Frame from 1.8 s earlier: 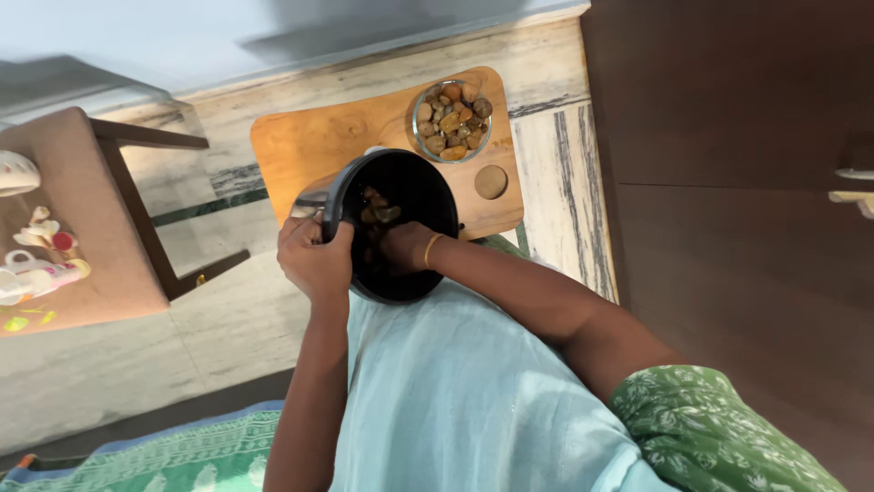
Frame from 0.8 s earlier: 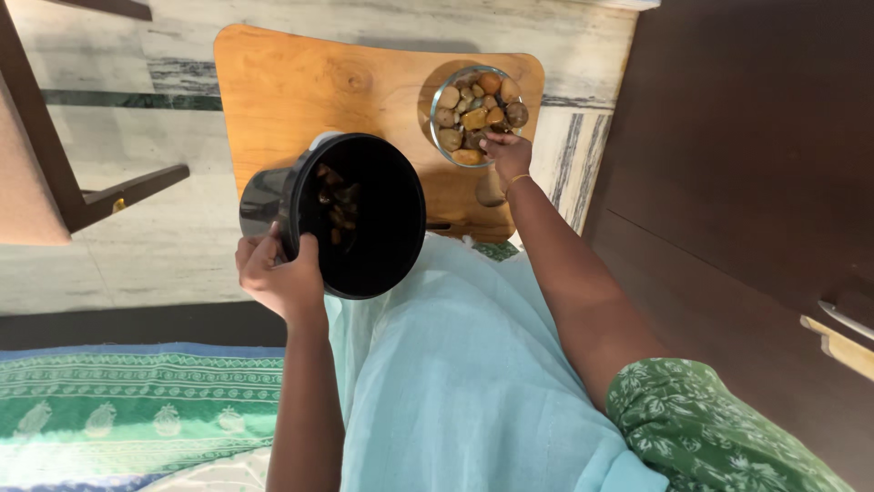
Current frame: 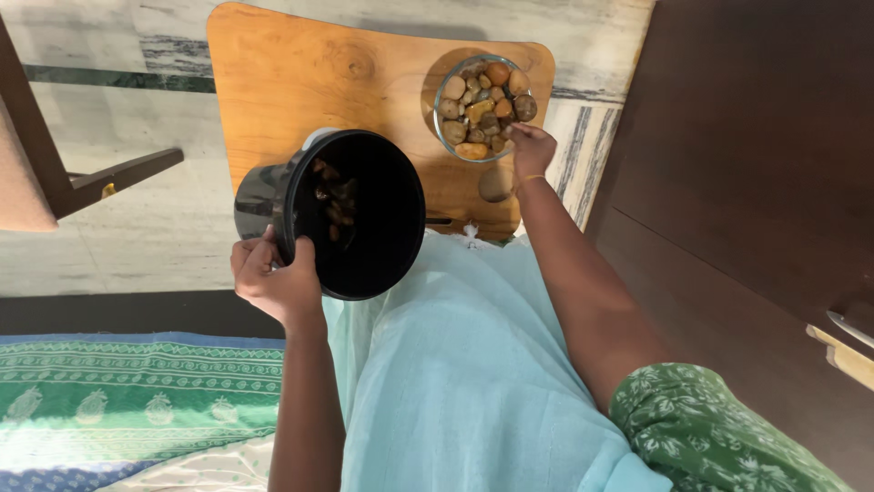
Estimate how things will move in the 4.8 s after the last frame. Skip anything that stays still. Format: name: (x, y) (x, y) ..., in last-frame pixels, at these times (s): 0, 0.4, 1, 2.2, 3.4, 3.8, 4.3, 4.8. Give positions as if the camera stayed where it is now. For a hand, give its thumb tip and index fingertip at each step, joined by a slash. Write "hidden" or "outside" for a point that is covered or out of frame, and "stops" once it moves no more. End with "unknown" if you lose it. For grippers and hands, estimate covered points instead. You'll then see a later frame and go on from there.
black plastic bucket: (336, 213) (337, 212) (334, 215) (345, 220) (370, 326) (365, 315) (364, 325) (365, 313)
left hand: (295, 241)/(281, 273) (300, 239)/(288, 267) (297, 242)/(285, 269) (304, 240)/(293, 245) (347, 308)/(320, 326) (333, 305)/(303, 327) (332, 314)/(297, 340) (332, 307)/(309, 328)
right hand: (509, 128)/(510, 125) (499, 125)/(495, 108) (511, 130)/(520, 121) (541, 155)/(537, 155) (379, 257)/(382, 254) (394, 237)/(387, 225) (362, 281)/(363, 275) (343, 283)/(346, 280)

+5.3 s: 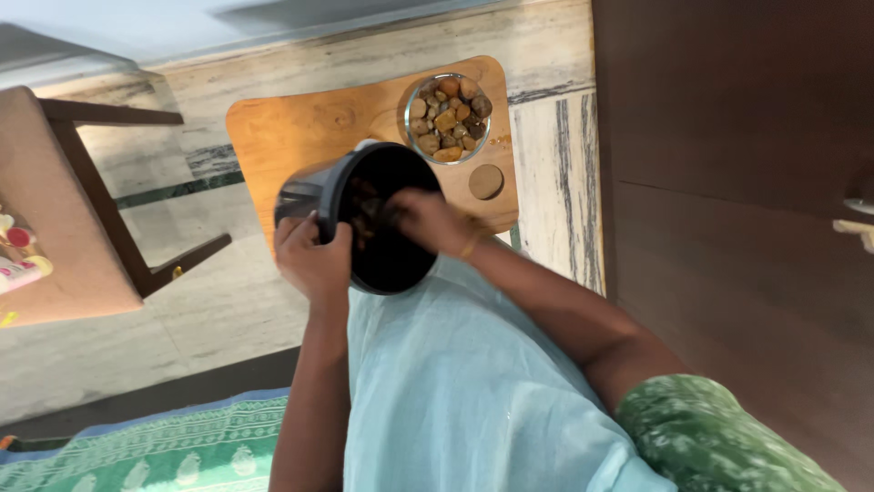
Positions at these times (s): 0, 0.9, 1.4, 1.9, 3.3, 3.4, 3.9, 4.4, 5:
black plastic bucket: (365, 215) (352, 185) (352, 182) (347, 183) (367, 258) (368, 259) (374, 257) (344, 237) (372, 222)
dark grey-green stone: (392, 215) (479, 146) (475, 145) (482, 139) stops
left hand: (338, 226)/(323, 223) (316, 208)/(311, 226) (315, 207)/(309, 228) (311, 208)/(303, 231) (342, 252)/(329, 270) (348, 254)/(333, 268) (339, 247)/(321, 269) (327, 236)/(314, 243) (351, 220)/(335, 238)
right hand: (395, 220)/(387, 208) (489, 140)/(491, 136) (488, 139)/(492, 136) (504, 141)/(504, 137) (369, 229)/(372, 217) (362, 228)/(362, 214) (379, 239)/(381, 228) (404, 206)/(394, 202) (389, 197)/(379, 189)

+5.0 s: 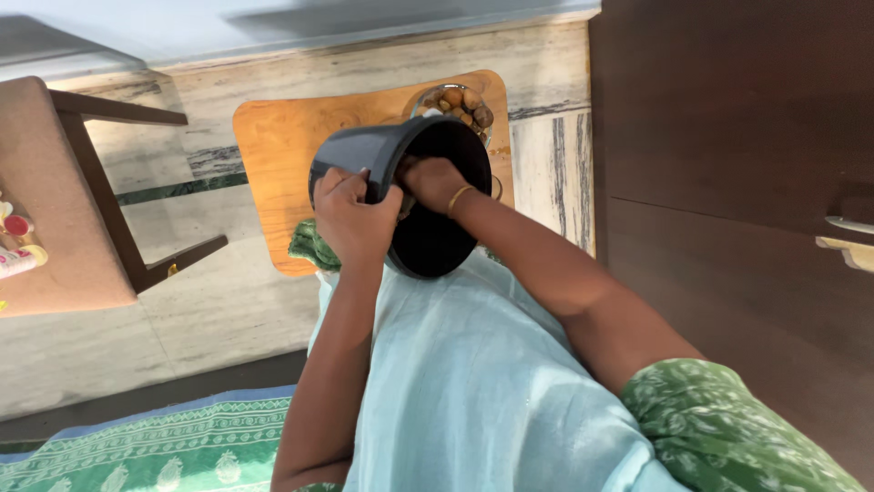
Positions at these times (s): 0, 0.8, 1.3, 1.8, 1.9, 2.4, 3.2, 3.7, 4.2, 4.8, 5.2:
black plastic bucket: (404, 189) (401, 170) (391, 155) (391, 153) (393, 152) (386, 149) (380, 157) (413, 175) (421, 232) (404, 248) (385, 241)
reddish-brown stone: hidden (437, 167) (511, 118) (510, 114) (510, 115) (516, 113) (514, 129) stops
left hand: (384, 186)/(368, 202) (380, 177)/(363, 176) (355, 170)/(348, 186) (356, 171)/(350, 186) (357, 168)/(351, 185) (351, 166)/(345, 189) (347, 173)/(341, 180) (381, 181)/(367, 195) (397, 225)/(381, 239) (388, 245)/(372, 260) (370, 239)/(354, 252)
right hand: (407, 182)/(397, 175) (434, 166)/(432, 161) (520, 110)/(524, 104) (516, 106)/(518, 102) (516, 108)/(517, 104) (520, 110)/(523, 100) (536, 140)/(532, 137) (467, 165)/(457, 156) (400, 248)/(386, 206) (372, 260)/(363, 248) (382, 216)/(377, 224)

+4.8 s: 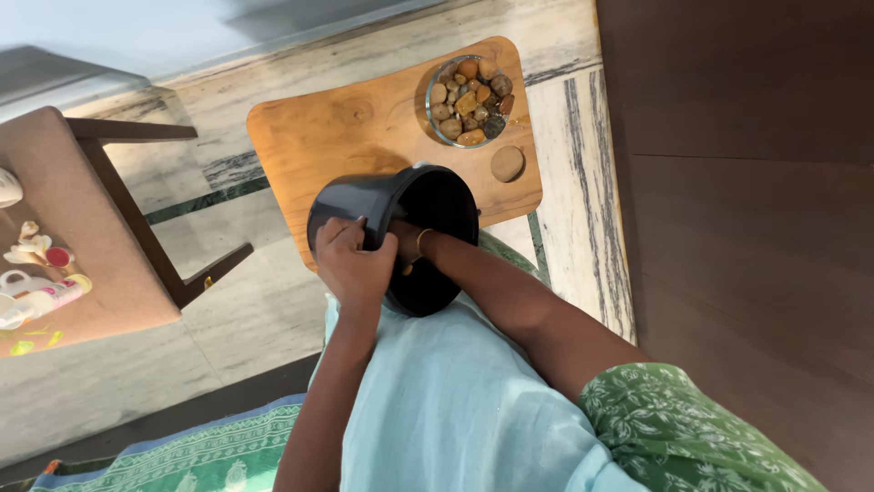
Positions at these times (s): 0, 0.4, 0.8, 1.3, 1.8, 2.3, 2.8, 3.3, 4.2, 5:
black plastic bucket: (396, 234) (377, 228) (369, 208) (369, 220) (372, 191) (379, 160) (375, 156) (373, 157) (361, 159) (356, 164)
handful of small brown pebbles: hidden (386, 220) (388, 209) (397, 205) (462, 112) (448, 88) (466, 81) (487, 66) (456, 80) hidden
left hand: (380, 232)/(365, 250) (362, 228)/(347, 243) (337, 219)/(325, 238) (340, 226)/(330, 232) (346, 202)/(333, 216) (349, 181)/(340, 202) (347, 181)/(341, 200) (345, 180)/(339, 201) (335, 185)/(328, 205) (332, 190)/(325, 209)
right hand: (372, 250)/(362, 238) (376, 204)/(373, 213) (383, 219)/(382, 210) (388, 210)/(388, 207) (447, 119)/(451, 113) (437, 93)/(446, 82) (453, 81)/(462, 72) (477, 67)/(484, 63) (459, 82)/(454, 72) (449, 78)/(447, 70)

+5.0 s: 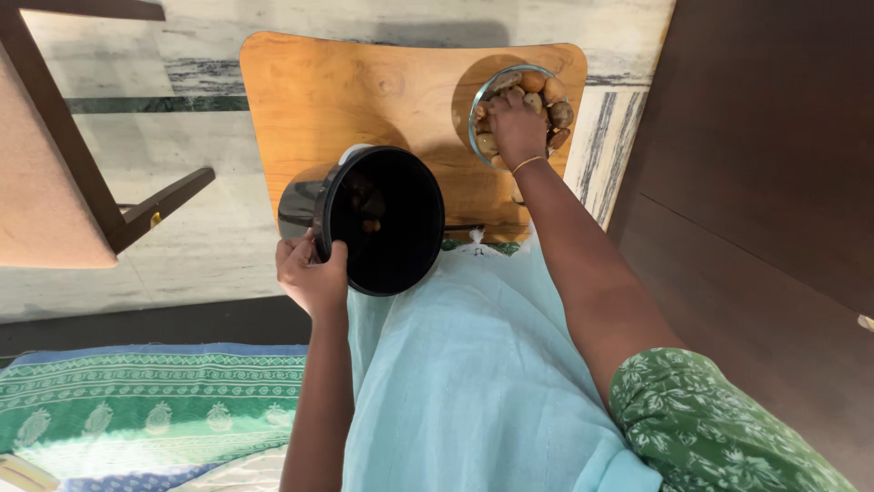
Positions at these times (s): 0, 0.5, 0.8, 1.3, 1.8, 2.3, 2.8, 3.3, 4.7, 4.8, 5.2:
black plastic bucket: (367, 219) (368, 219) (370, 218) (372, 217) (369, 218) (369, 216) (373, 217) (367, 219) (366, 219) (364, 220) (375, 239)
right hand: (493, 118)/(494, 106) (490, 121)/(500, 106) (497, 123)/(509, 112) (472, 125)/(475, 112) (474, 124)/(480, 112) (541, 135)/(541, 130) (520, 119)/(543, 102) (502, 119)/(522, 115) (496, 119)/(504, 113) (512, 115)/(516, 113) (562, 186)/(563, 184)

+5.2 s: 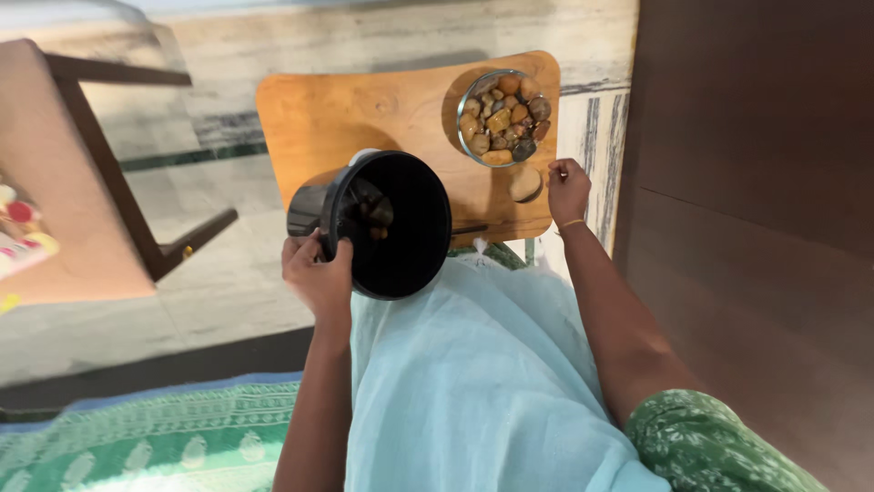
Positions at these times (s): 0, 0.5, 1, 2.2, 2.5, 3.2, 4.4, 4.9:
black plastic bucket: (376, 223) (406, 290) (410, 322) (394, 328) (387, 315) (379, 244) (367, 202) (371, 205)
handful of small yellow pebbles: hidden (401, 311) (407, 344) hidden hidden (437, 218) (478, 104) (480, 106)
left hand: (339, 239)/(328, 262) (374, 292)/(354, 278) (372, 317)/(353, 314) (377, 327)/(356, 348) (365, 317)/(341, 348) (343, 258)/(332, 287) (336, 233)/(330, 252) (338, 235)/(331, 254)
right hand: (552, 169)/(553, 167) (420, 273)/(404, 260) (397, 243)/(402, 224) (367, 290)/(365, 260) (348, 303)/(346, 292) (448, 216)/(420, 207) (454, 104)/(473, 103) (460, 103)/(476, 104)

